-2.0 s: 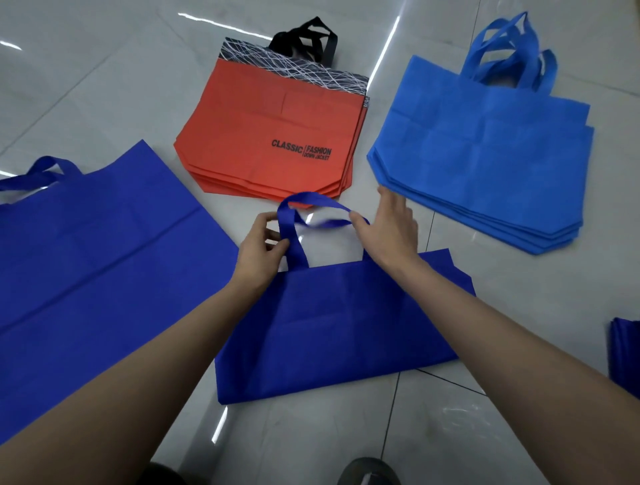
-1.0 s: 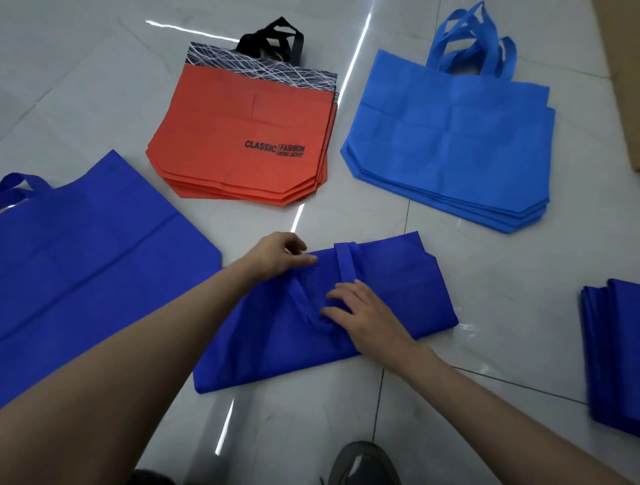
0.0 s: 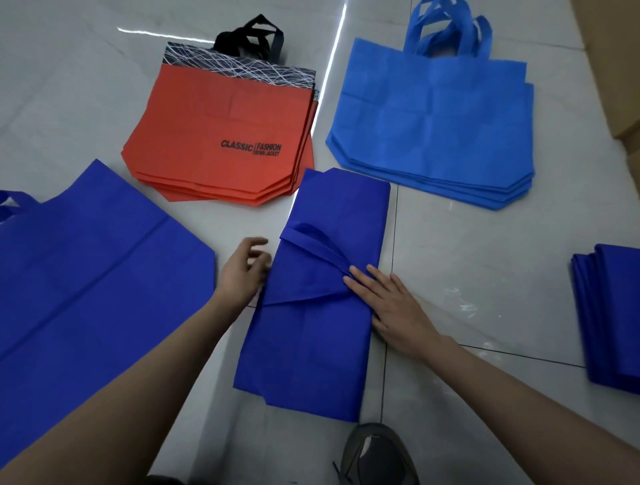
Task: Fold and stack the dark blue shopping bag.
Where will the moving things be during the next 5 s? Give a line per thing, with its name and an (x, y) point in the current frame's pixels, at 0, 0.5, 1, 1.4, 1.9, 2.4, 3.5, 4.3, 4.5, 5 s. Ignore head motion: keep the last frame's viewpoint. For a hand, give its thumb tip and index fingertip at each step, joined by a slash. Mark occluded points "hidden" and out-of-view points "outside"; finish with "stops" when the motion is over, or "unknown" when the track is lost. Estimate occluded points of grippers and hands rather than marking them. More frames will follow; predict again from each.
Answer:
dark blue shopping bag: (316, 294) (347, 214) (341, 230) (332, 261) (334, 276) (328, 284) (324, 282) (444, 259) (551, 255) outside
left hand: (262, 260)/(271, 247) (306, 240)/(288, 265) (311, 247)/(290, 238) (302, 284)/(296, 260) (316, 276)/(307, 252) (356, 279)/(355, 251) (299, 277)/(265, 253) (463, 234)/(465, 200) (561, 213)/(541, 170) (553, 276)/(549, 272)
right hand: (363, 308)/(347, 273) (375, 248)/(376, 279) (373, 244)/(397, 226) (324, 283)/(327, 261) (348, 235)/(352, 215) (372, 251)/(381, 237) (338, 245)/(349, 215) (532, 277)/(528, 253) outside outside

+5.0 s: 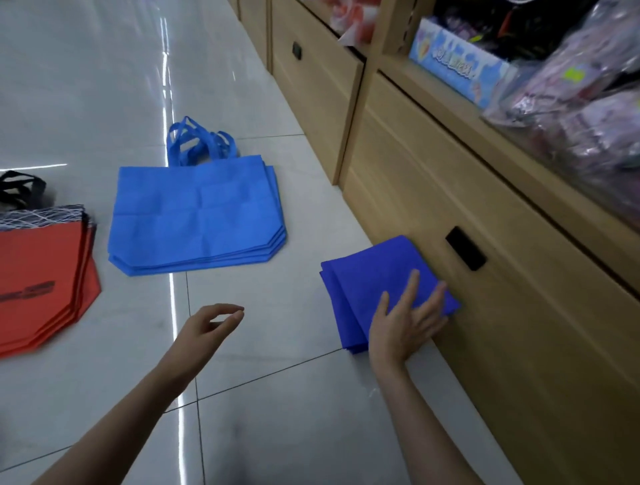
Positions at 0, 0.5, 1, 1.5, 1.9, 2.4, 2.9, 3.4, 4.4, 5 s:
dark blue shopping bag: (390, 282) (391, 284) (362, 292) stops
dark blue shopping bag: outside outside outside outside outside (16, 385) outside outside (1, 360) (29, 352)
left hand: (241, 312)/(246, 308) (211, 348)/(217, 346) (43, 447)/(38, 427) outside outside (17, 484)/(24, 431) outside outside (24, 399)/(8, 388) (31, 399)/(2, 393)
right hand: (385, 292)/(412, 273) (338, 311)/(339, 269) (158, 372)/(149, 357) outside (21, 360)/(5, 359) (237, 331)/(243, 327) (173, 395)/(167, 378) (197, 284)/(207, 293) (64, 401)/(68, 380) (154, 306)/(148, 287)

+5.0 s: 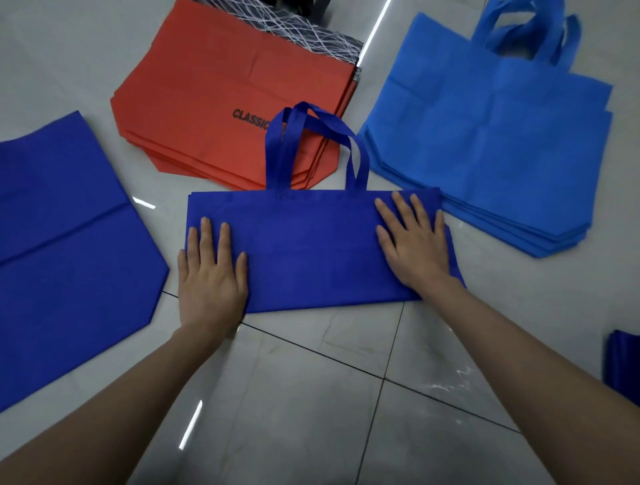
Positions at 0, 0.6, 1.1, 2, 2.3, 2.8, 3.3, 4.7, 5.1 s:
dark blue shopping bag: (322, 250) (336, 304) (331, 311) (324, 316) (340, 306) (336, 321) (330, 316) (383, 278) (367, 290)
left hand: (241, 251)/(221, 225) (276, 298)/(264, 262) (282, 283)/(276, 245) (266, 271)/(266, 241) (264, 285)/(255, 262) (333, 252)/(316, 259) (302, 255)/(305, 266) (324, 273)/(301, 255) (314, 278)/(295, 265)
right hand: (380, 227)/(382, 197) (397, 265)/(410, 239) (399, 278)/(410, 249) (354, 209)/(354, 181) (385, 314)/(365, 297) (382, 308)/(359, 289) (385, 334)/(360, 288) (343, 272)/(355, 242) (376, 272)/(383, 240)

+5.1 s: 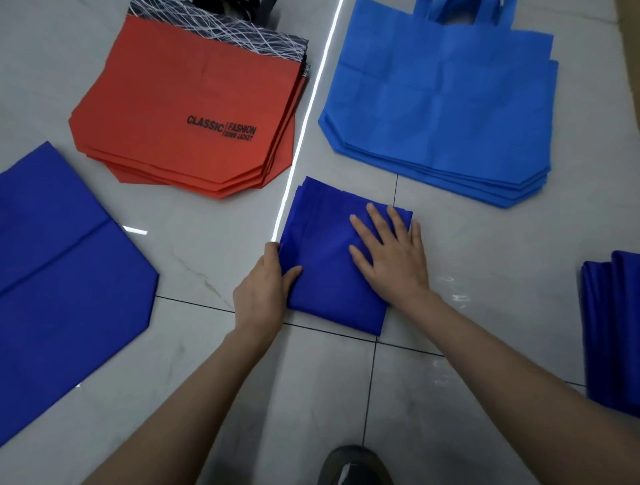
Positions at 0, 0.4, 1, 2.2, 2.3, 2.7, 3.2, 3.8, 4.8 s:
dark blue shopping bag: (340, 258) (321, 245) (316, 246) outside outside outside outside outside outside
dark blue shopping bag: (60, 285) (60, 285) (60, 285) (60, 285) (60, 285) (60, 285) (60, 285) (60, 285) (126, 291)
left hand: (296, 260)/(276, 251) (342, 257)/(335, 227) (291, 259)/(263, 228) outside outside outside (489, 308)/(507, 304) (291, 295)/(300, 266) (239, 296)/(245, 256)
right hand: (353, 245)/(357, 215) (357, 225)/(361, 205) (362, 217)/(356, 201) outside outside outside (617, 357)/outside (427, 288)/(421, 258) (251, 212)/(253, 230)

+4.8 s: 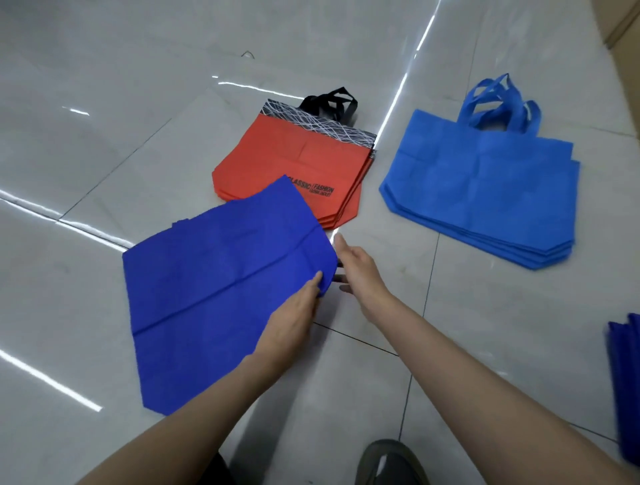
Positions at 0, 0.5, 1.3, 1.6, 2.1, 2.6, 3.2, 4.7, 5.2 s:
dark blue shopping bag: (225, 290) (342, 287) (388, 292) (385, 290) (380, 255) (370, 251) (375, 260) (381, 304) (384, 331)
left hand: (318, 295)/(325, 268) (263, 301)/(241, 284) (334, 355)/(333, 318) (331, 365)/(334, 327) (292, 272)/(297, 276) (299, 230)/(295, 235) (301, 240)/(287, 240) (350, 292)/(331, 271) (334, 285)/(316, 264)
right hand: (334, 238)/(331, 253) (450, 298)/(447, 288) (424, 347)/(429, 321) (406, 368)/(407, 360) (463, 315)/(459, 292) (473, 258)/(472, 269) (456, 264)/(480, 252) (384, 262)/(389, 254) (394, 280)/(399, 267)

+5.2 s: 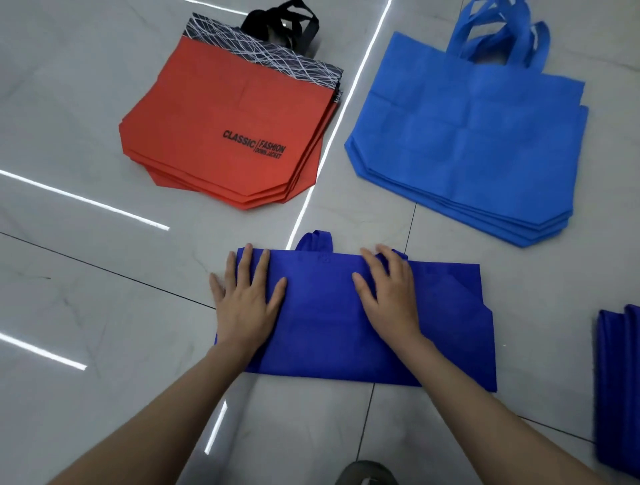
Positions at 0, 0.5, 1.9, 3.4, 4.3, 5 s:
dark blue shopping bag: (350, 318) (354, 345) (337, 319) (326, 333) (350, 280) (358, 233)
left hand: (284, 279)/(264, 249) (330, 257)/(305, 282) (296, 288)/(296, 258) (323, 280)/(320, 281) (304, 299)/(318, 290) (317, 250)/(285, 262)
right hand: (359, 270)/(366, 250) (383, 266)/(407, 271) (375, 234)/(402, 220) (390, 338)/(369, 304) (393, 299)/(379, 290) (403, 268)/(402, 286)

